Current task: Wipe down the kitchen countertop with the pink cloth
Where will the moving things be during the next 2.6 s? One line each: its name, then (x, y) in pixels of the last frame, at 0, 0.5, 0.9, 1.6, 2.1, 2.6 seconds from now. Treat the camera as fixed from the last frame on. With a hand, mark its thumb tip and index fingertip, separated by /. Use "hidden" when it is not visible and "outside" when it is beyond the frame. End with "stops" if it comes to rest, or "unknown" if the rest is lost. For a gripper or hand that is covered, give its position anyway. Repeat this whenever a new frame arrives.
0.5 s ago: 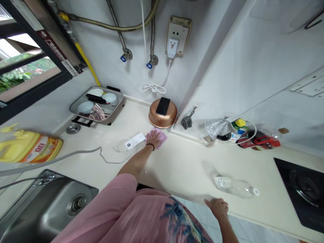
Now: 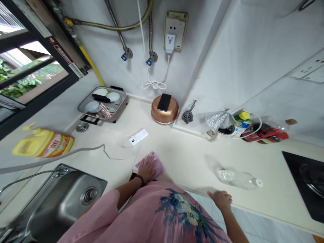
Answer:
pink cloth: (150, 167) (161, 155) (176, 140) (180, 167) stops
left hand: (155, 171)/(157, 161) (166, 159)/(167, 150) (181, 144)/(182, 136) (184, 148)/(185, 146) (170, 105)/(162, 98) (170, 103)/(163, 97)
right hand: (205, 187)/(218, 190) (206, 189)/(219, 192) (206, 189)/(218, 191) (209, 190)/(221, 196) stops

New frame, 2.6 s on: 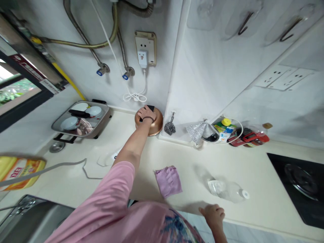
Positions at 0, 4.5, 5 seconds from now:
pink cloth: (169, 182) (171, 180) (128, 174)
left hand: (153, 114)/(146, 108) (175, 186)/(177, 174) (133, 175)/(130, 166)

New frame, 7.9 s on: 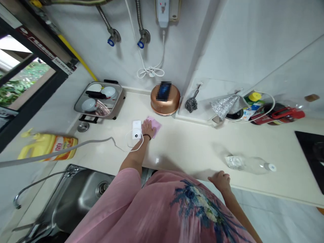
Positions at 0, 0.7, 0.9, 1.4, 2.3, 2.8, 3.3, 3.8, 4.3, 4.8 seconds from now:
pink cloth: (151, 127) (181, 144) (167, 136) (159, 150) (168, 127) (181, 159) (186, 133) (196, 166) (197, 137) (203, 165)
left hand: (155, 128)/(152, 124) (186, 148)/(186, 137) (172, 139)/(169, 130) (163, 152)/(160, 143) (173, 130)/(169, 122) (184, 167)/(187, 157) (190, 136)/(188, 128) (199, 174)/(204, 165) (203, 143)/(203, 136) (207, 173)/(212, 164)
right hand: (206, 175)/(218, 172) (210, 178)/(223, 174) (208, 176)/(222, 172) (209, 176)/(221, 172) (206, 175)/(221, 172) (208, 177)/(220, 172) (207, 179)/(221, 172) (208, 180)/(221, 173) (215, 185)/(225, 178) (214, 186)/(224, 178)

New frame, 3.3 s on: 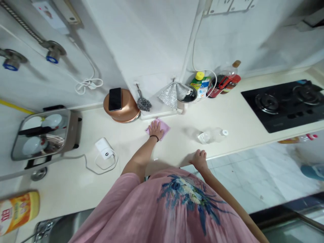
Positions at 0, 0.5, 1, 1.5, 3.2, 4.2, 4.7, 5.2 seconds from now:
pink cloth: (158, 129) (177, 155) (169, 128) (182, 151) (127, 163) (129, 160) (163, 152) (141, 155)
left hand: (163, 131)/(159, 123) (181, 161)/(183, 151) (176, 132)/(175, 125) (188, 157)/(189, 147) (132, 159)/(123, 155) (134, 156)/(126, 153) (168, 153)/(162, 145) (147, 153)/(140, 147)
right hand: (190, 161)/(199, 150) (191, 162)/(199, 151) (197, 164)/(203, 153) (197, 165)/(203, 154) (196, 163)/(202, 154) (201, 163)/(202, 154) (200, 163)/(202, 153) (206, 138)/(221, 133)

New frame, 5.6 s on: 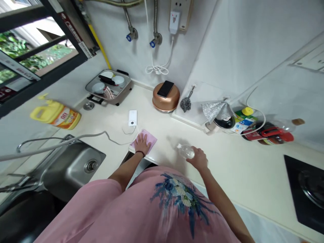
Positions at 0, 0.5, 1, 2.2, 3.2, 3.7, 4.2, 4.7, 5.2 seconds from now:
pink cloth: (144, 142) (145, 141) (183, 157) (200, 146) (191, 156) (178, 139) (146, 133) (176, 156) (173, 148)
clear plastic bottle: (186, 151) (205, 154) (237, 174) stops
left hand: (150, 142)/(146, 135) (150, 140)/(145, 134) (187, 164)/(192, 156) (204, 152)/(208, 144) (194, 163)/(197, 153) (183, 145)/(183, 136) (151, 133)/(147, 127) (180, 163)/(181, 153) (178, 153)/(179, 144)
right hand: (189, 159)/(192, 147) (200, 159)/(211, 152) (210, 179)/(219, 181) (206, 183)/(216, 186) (207, 184)/(216, 185) (207, 184)/(216, 186) (207, 184)/(219, 186) stops

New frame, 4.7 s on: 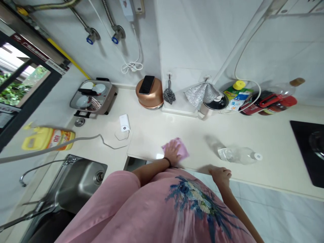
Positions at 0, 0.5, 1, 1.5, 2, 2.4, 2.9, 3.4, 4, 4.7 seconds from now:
pink cloth: (175, 150) (171, 143) (143, 147) (180, 147) (180, 147) (180, 147) (180, 147) (190, 136) (197, 156) (184, 148)
white power bank with cable: (125, 123) (125, 123) (125, 123) (125, 123) (125, 122) (144, 127) (158, 133) stops
left hand: (181, 156)/(180, 145) (176, 146)/(175, 137) (148, 147)/(141, 141) (166, 132)/(161, 124) (131, 126)/(121, 124) (147, 133)/(140, 125) (170, 146)/(170, 136) (189, 143)/(193, 136) (195, 163)/(201, 156) (186, 157)/(187, 148)

